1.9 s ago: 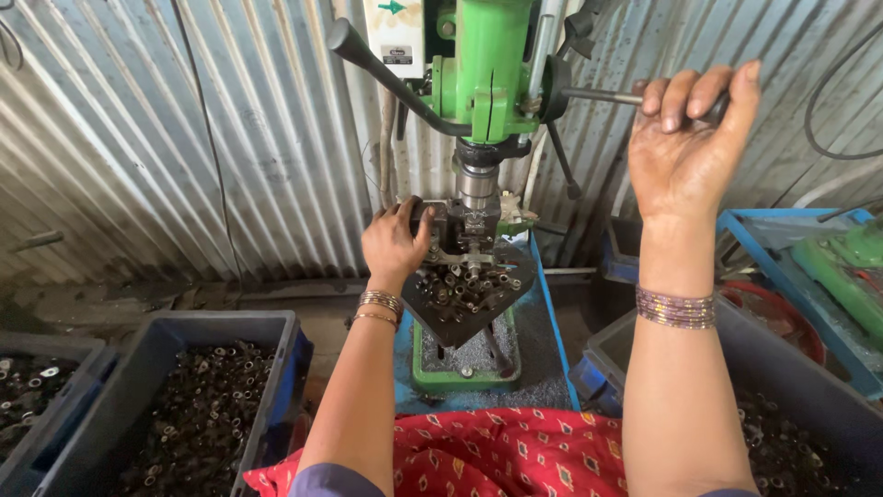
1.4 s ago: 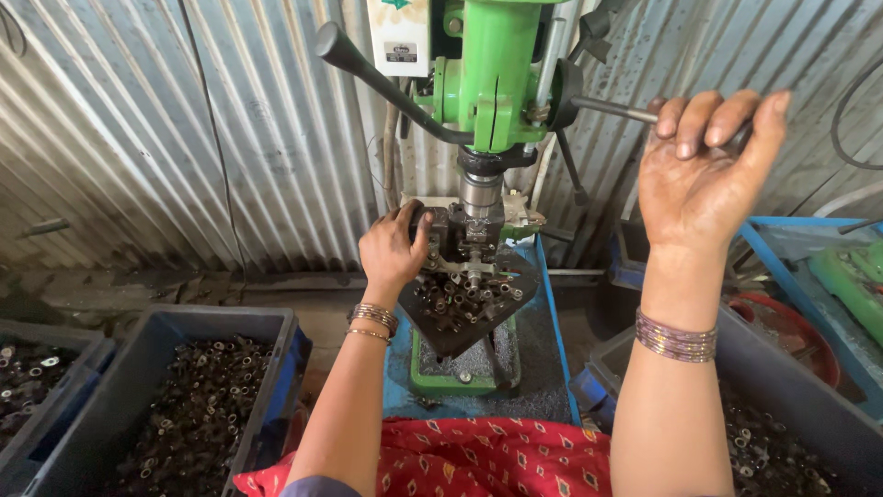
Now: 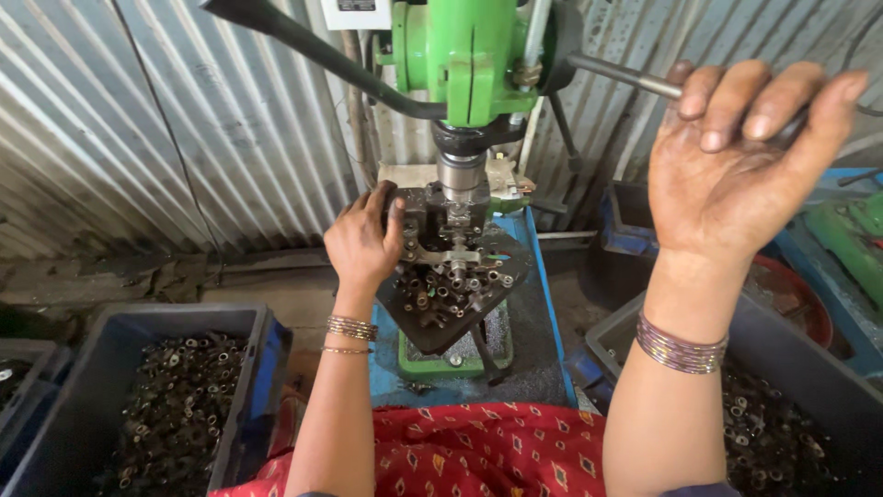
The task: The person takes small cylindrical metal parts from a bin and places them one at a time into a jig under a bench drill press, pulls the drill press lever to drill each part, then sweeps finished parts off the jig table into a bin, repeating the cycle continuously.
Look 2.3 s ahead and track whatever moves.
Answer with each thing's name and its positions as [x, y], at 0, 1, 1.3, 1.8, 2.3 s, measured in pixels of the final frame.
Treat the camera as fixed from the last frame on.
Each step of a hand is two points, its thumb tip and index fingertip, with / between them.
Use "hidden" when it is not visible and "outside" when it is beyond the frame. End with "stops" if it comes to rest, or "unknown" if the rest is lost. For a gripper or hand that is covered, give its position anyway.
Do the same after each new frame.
drill press feed lever: [651, 84] [644, 94] [640, 96] [638, 101] [638, 106]
right hand: [855, 107]/[749, 168] [831, 123]/[733, 181] [824, 126]/[727, 185] [820, 132]/[725, 192] [821, 140]/[726, 199]

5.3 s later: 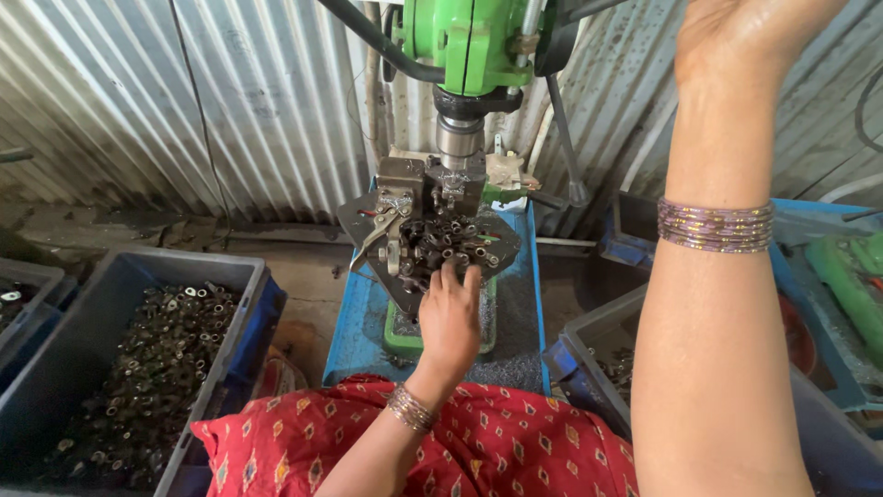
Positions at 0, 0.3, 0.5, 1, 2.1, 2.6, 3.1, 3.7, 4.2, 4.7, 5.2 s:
drill press feed lever: hidden outside outside outside outside [629, 8] [612, 39] [617, 30] [608, 38] [596, 49] [585, 56]
metal toggle clamp: [384, 233] [384, 233] [384, 233] [384, 233] [404, 228] [418, 222] stops
small cylindrical metal part: hidden [482, 254] [454, 218] [442, 225] hidden hidden hidden hidden hidden hidden hidden
left hand: [465, 295]/[471, 271] [498, 257]/[486, 253] [459, 216]/[469, 216] [444, 223]/[444, 215] [349, 159]/[327, 143] [373, 157]/[366, 151] [371, 150]/[368, 146] [368, 141]/[369, 137] [367, 146]/[368, 139] [364, 148]/[364, 143] [361, 150]/[362, 144]

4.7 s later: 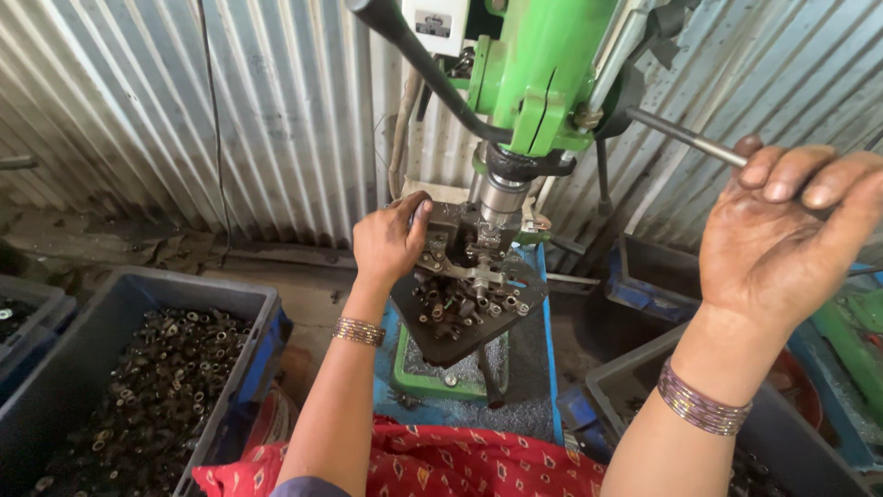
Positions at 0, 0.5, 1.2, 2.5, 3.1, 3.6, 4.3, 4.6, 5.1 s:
drill press feed lever: [706, 145] [694, 150] [689, 153] [683, 161] [687, 163] [690, 173] [733, 74] [727, 76] hidden
metal toggle clamp: [459, 272] [459, 272] [459, 272] [459, 272] [459, 272] [459, 272] [418, 278] [426, 280] [426, 280]
small cylindrical metal part: hidden hidden hidden hidden hidden hidden hidden [497, 261] [550, 323]
left hand: [428, 203]/[424, 196] [424, 205]/[421, 197] [424, 203]/[422, 197] [425, 205]/[422, 198] [427, 203]/[423, 197] [429, 203]/[425, 197] [454, 276]/[464, 265] [467, 250]/[488, 239] [577, 353]/[577, 328]
right hand: outside/[792, 227] [846, 190]/[764, 232] [822, 196]/[745, 241] [817, 212]/[737, 255] [842, 216]/[755, 257] [848, 242]/[757, 272] outside/[869, 87] outside/[858, 86] unknown

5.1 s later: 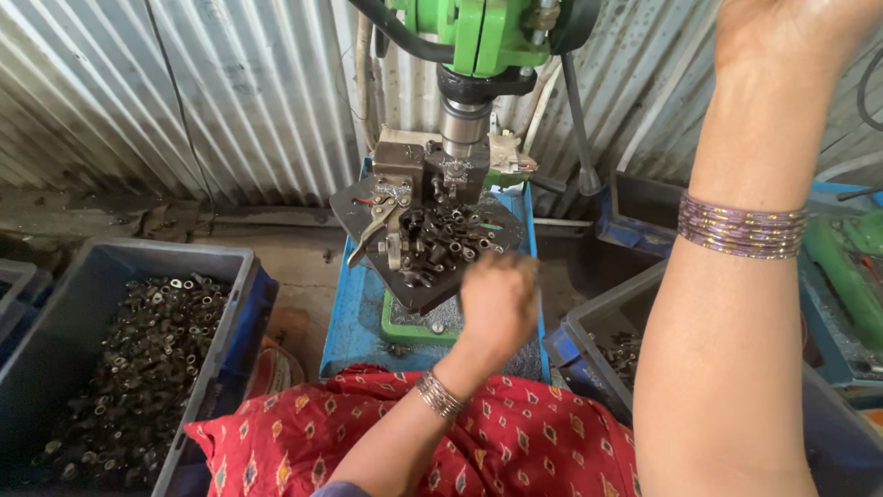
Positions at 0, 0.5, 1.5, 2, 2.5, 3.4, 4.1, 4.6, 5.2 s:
metal toggle clamp: [384, 225] [384, 225] [384, 225] [421, 213] stops
small cylindrical metal part: hidden [481, 230] [448, 199] hidden hidden hidden hidden hidden hidden
left hand: [536, 289]/[536, 263] [494, 253]/[496, 236] [438, 198]/[444, 195] [376, 141]/[354, 117] [381, 141]/[370, 142] [383, 138]/[375, 136] stops

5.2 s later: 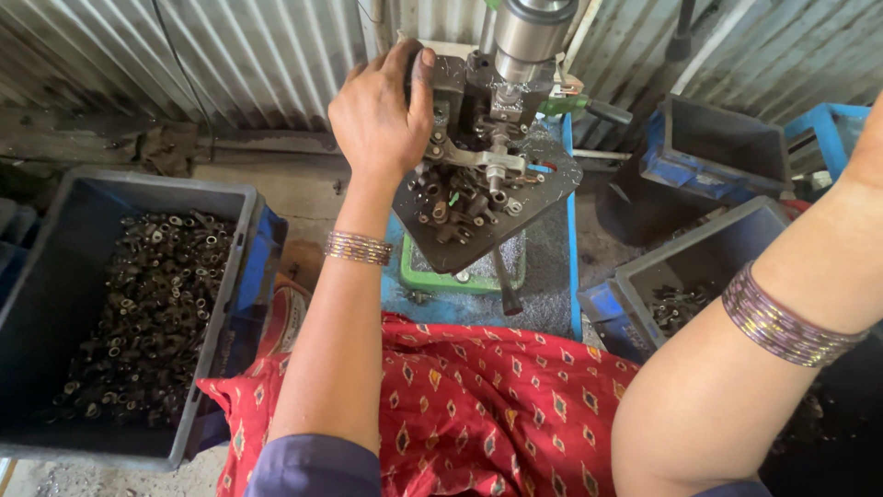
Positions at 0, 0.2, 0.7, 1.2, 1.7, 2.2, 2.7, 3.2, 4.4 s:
metal toggle clamp: [470, 157] [470, 157] [470, 157] [470, 157] [470, 157] [470, 157] [470, 157] [455, 162] [416, 179]
left hand: [425, 51]/[414, 46] [426, 53]/[414, 46] [430, 47]/[418, 38] [430, 44]/[417, 34] [428, 43]/[418, 35] [425, 47]/[413, 35] [421, 45]/[408, 35] [425, 89]/[362, 32] [565, 257]/[564, 233]
right hand: outside/[861, 88] outside/[867, 95] outside outside outside outside outside unknown

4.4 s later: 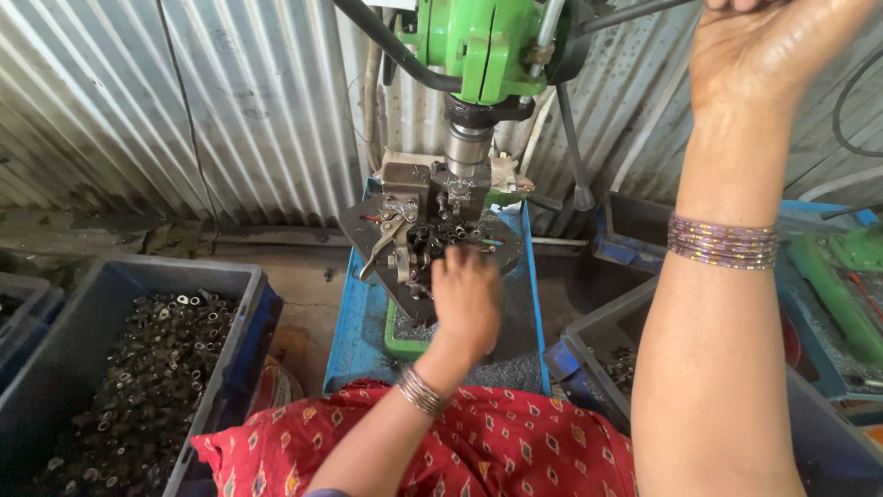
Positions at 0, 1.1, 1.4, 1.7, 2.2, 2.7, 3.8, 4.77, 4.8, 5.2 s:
drill press feed lever: [651, 7] [663, 4] [661, 4] [661, 6] [655, 12] [645, 56] [638, 74] [635, 82] stops
metal toggle clamp: [392, 239] [392, 239] [392, 239] [392, 239] [428, 233] stops
left hand: [491, 285]/[489, 270] [470, 228]/[472, 216] [452, 217]/[449, 211] [449, 222]/[447, 213] [395, 166]/[373, 144] [401, 168]/[382, 160] stops
right hand: outside/[794, 5] outside outside/[785, 7] outside/[785, 11] outside/[774, 22] [805, 52]/[731, 110] [783, 106]/[707, 157] [779, 117]/[704, 166] [779, 118]/[703, 166] [775, 124]/[701, 171]

